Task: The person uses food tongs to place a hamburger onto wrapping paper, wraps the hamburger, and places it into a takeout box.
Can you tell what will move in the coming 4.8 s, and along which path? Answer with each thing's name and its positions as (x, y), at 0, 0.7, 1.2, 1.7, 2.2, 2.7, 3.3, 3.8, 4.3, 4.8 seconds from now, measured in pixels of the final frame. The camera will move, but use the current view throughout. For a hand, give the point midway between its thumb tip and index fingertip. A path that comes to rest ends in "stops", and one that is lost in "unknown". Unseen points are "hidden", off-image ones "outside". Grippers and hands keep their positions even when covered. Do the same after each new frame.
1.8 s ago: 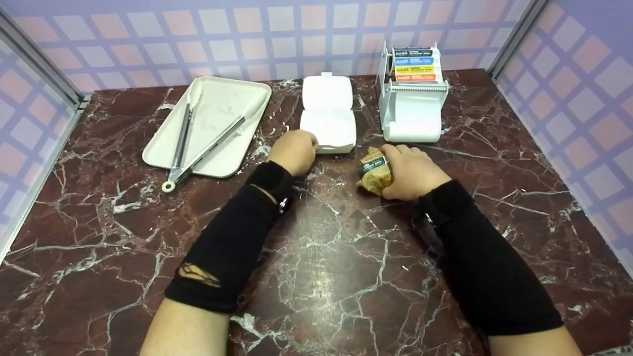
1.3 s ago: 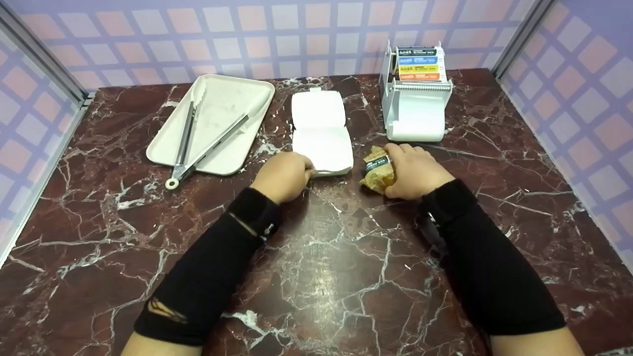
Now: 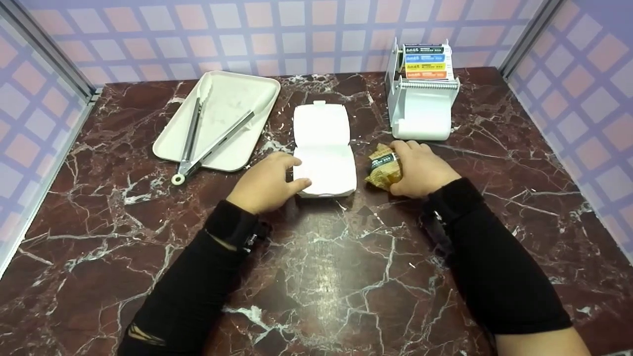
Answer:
paper-wrapped hamburger with label: (385, 167) (386, 165) (377, 152) (332, 151) (320, 164) (320, 172) (319, 175) (328, 176) stops
right hand: (389, 165) (390, 163) (375, 152) (329, 150) (321, 164) (320, 170) (317, 173) (330, 170) stops

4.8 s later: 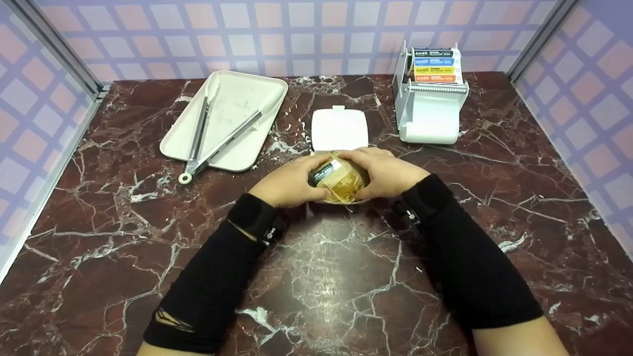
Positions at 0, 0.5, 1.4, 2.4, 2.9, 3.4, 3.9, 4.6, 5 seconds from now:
green and white clamshell takeout box: (339, 155) (339, 154) (340, 155) (336, 153) (335, 151) (336, 157) (340, 164) (341, 174) (341, 175)
paper-wrapped hamburger with label: (338, 178) (341, 175) (341, 174) (339, 179) (338, 180) (338, 180) (340, 182) (346, 199) (346, 203)
left hand: (328, 169) (327, 168) (329, 159) (320, 154) (320, 153) (317, 153) (315, 163) (329, 169) (328, 178)
right hand: (342, 173) (358, 137) (361, 138) (353, 139) (350, 138) (347, 141) (347, 147) (350, 154) (350, 160)

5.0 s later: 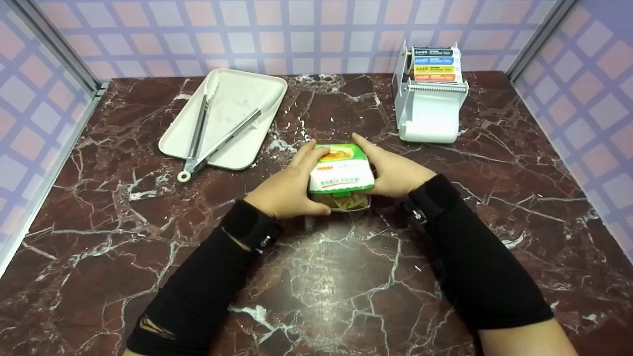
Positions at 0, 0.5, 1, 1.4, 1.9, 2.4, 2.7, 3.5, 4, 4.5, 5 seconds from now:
right hand: (349, 159) (344, 168) stops

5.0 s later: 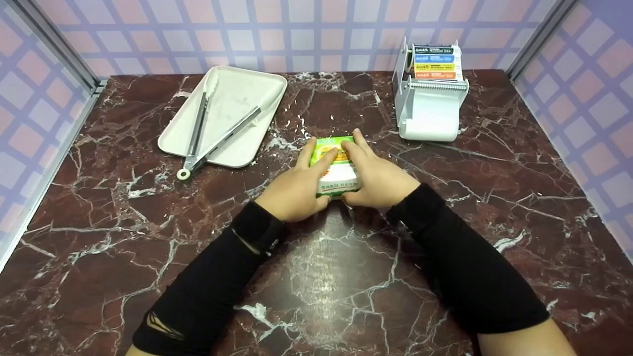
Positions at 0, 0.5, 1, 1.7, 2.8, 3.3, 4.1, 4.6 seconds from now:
left hand: (330, 170) (332, 169) (336, 169) (336, 168) (331, 166) (324, 165) (325, 161) (315, 159)
right hand: (340, 166) (340, 166) (342, 166) (337, 165) (335, 165) (337, 163) (341, 154) (342, 154)

